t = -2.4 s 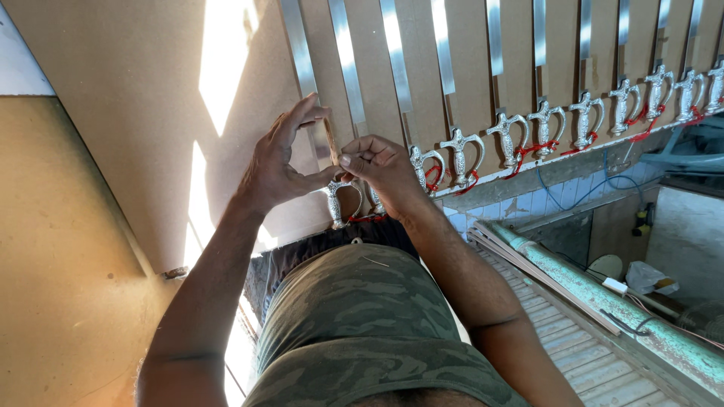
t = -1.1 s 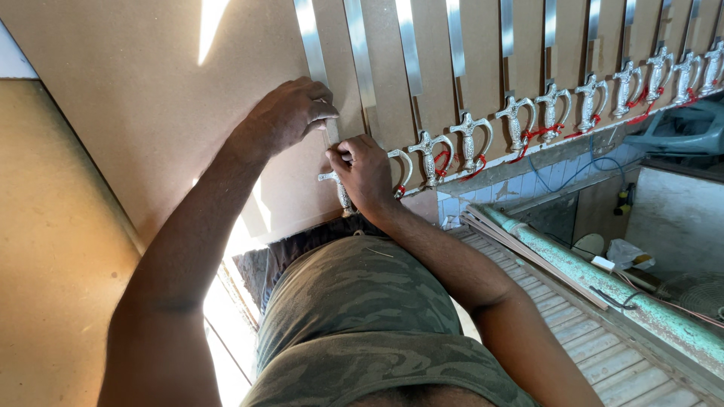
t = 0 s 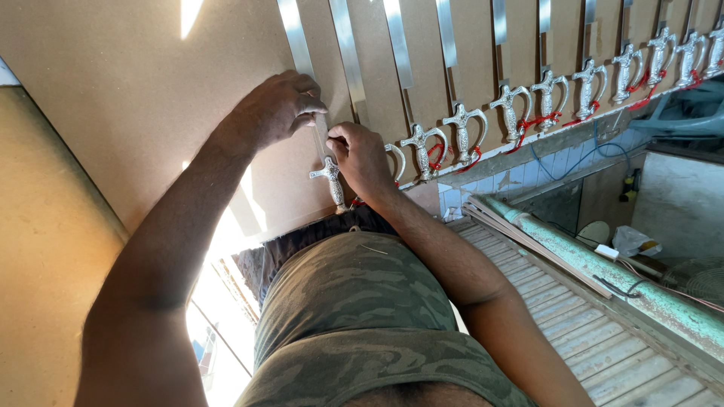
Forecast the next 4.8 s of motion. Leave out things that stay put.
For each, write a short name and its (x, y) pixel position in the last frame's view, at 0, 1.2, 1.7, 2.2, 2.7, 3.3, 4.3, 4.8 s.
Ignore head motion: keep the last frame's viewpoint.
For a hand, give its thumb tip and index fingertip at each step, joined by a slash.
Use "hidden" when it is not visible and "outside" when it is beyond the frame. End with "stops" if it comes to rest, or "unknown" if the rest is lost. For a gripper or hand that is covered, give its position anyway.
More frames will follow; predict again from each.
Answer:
small wooden block: hidden hidden outside outside (382, 55) outside outside outside
left hand: (322, 124)/(331, 113) (326, 119)/(331, 92) (338, 12)/outside outside (431, 43)/outside (274, 2)/outside (276, 10)/outside (278, 10)/outside
right hand: (325, 140)/(329, 137) (327, 134)/(332, 125) (416, 117)/(421, 97) (464, 74)/(468, 55) (445, 20)/(429, 13) outside outside outside

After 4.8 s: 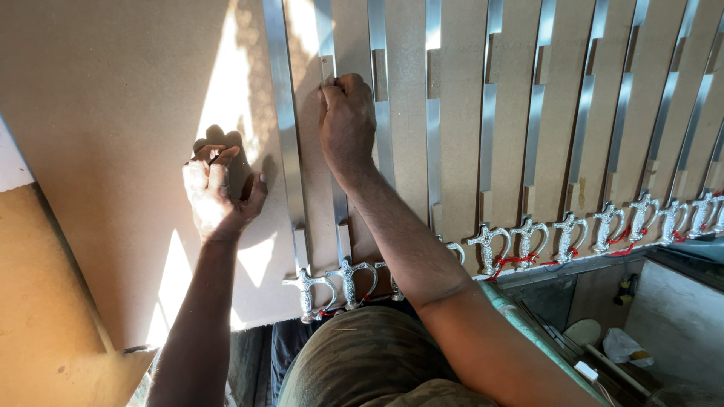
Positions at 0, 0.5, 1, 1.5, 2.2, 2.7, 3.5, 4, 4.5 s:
left hand: (265, 169)/(235, 143) (264, 175)/(236, 146) (259, 187)/(228, 167) (462, 258)/(450, 258) outside/(698, 341) outside outside outside outside
right hand: (315, 74)/(319, 75) (295, 99)/(317, 78) (457, 304)/(470, 300) (554, 376)/(557, 375) outside outside outside outside outside

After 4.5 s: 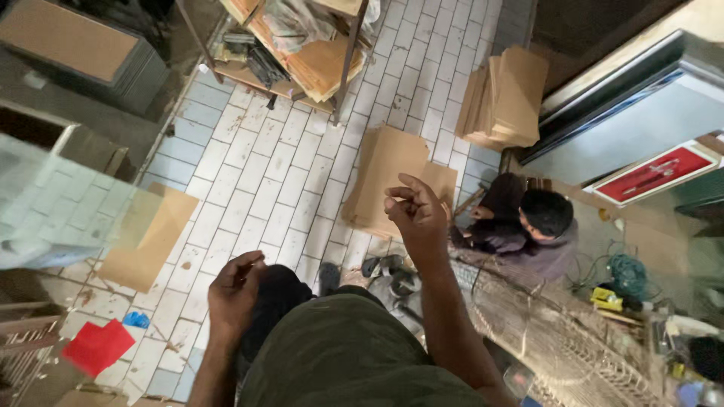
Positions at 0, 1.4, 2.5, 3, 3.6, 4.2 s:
left hand: (259, 266)/(258, 256) outside outside outside outside outside
right hand: (391, 206)/(403, 181) outside outside outside outside outside

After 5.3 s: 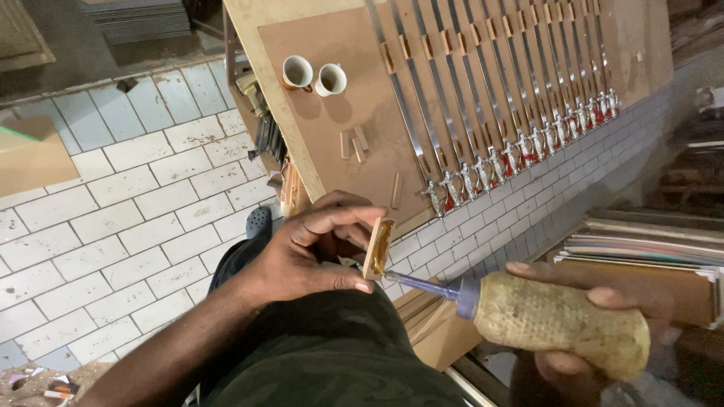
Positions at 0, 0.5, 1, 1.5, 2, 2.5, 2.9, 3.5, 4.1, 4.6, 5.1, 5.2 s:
small wooden block: (378, 249) (407, 242) (484, 246) (434, 237) (124, 330) outside outside outside outside outside hidden hidden
yellowish glue bottle with blue nozzle: (557, 321) (564, 287) (633, 245) (570, 154) (359, 206) hidden hidden hidden hidden hidden hidden hidden
left hand: (365, 290)/(382, 213) (396, 280)/(406, 208) (480, 281)/(480, 214) (442, 271)/(421, 209) (156, 364)/(89, 304) outside outside unknown
right hand: (537, 342)/(590, 284) (572, 311)/(605, 261) (644, 262)/(670, 217) (575, 165)/(604, 142) (332, 225)/(354, 206) (74, 294)/(81, 267) outside/(20, 307) outside outside unknown

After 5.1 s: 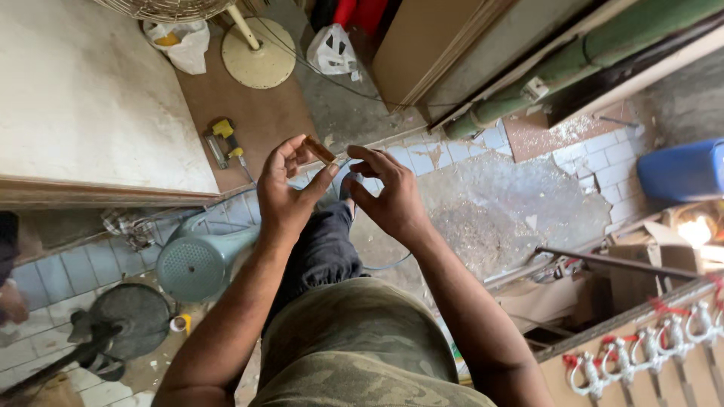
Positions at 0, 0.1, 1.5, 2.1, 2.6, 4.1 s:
small wooden block: (320, 150) (324, 121) outside outside outside outside
left hand: (332, 170)/(302, 139) (336, 139)/(310, 114) (461, 6)/outside outside outside outside
right hand: (347, 185)/(352, 150) (342, 149)/(342, 111) (487, 12)/outside outside outside outside

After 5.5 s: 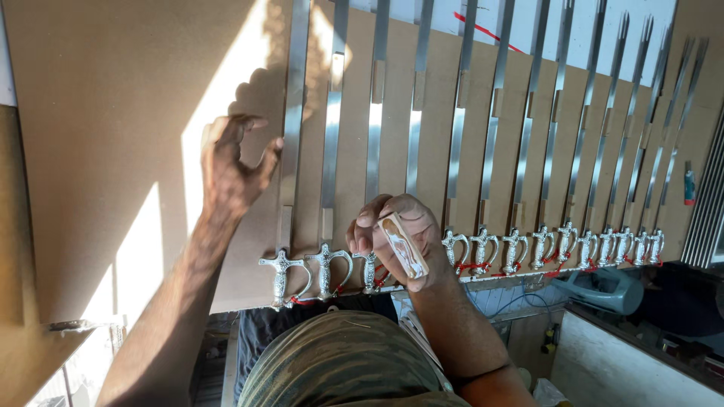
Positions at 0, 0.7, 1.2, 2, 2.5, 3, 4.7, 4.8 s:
small wooden block: (403, 245) (292, 71) (289, 69) (284, 65) (285, 66) (285, 67) (314, 89) (314, 89)
left hand: (282, 135)/(264, 116) (276, 67)/(271, 47) (282, 76)/(277, 56) (281, 81)/(281, 54) (282, 85)/(281, 58) (283, 89)/(281, 59) (285, 79)/(278, 56) (322, 94)/(311, 74)
right hand: (419, 282)/(388, 211) (281, 90)/(288, 39) (289, 90)/(289, 44) (278, 83)/(295, 20) (292, 111)/(293, 59) (291, 108)/(286, 65) (415, 252)/(426, 230) (458, 277)/(471, 256)

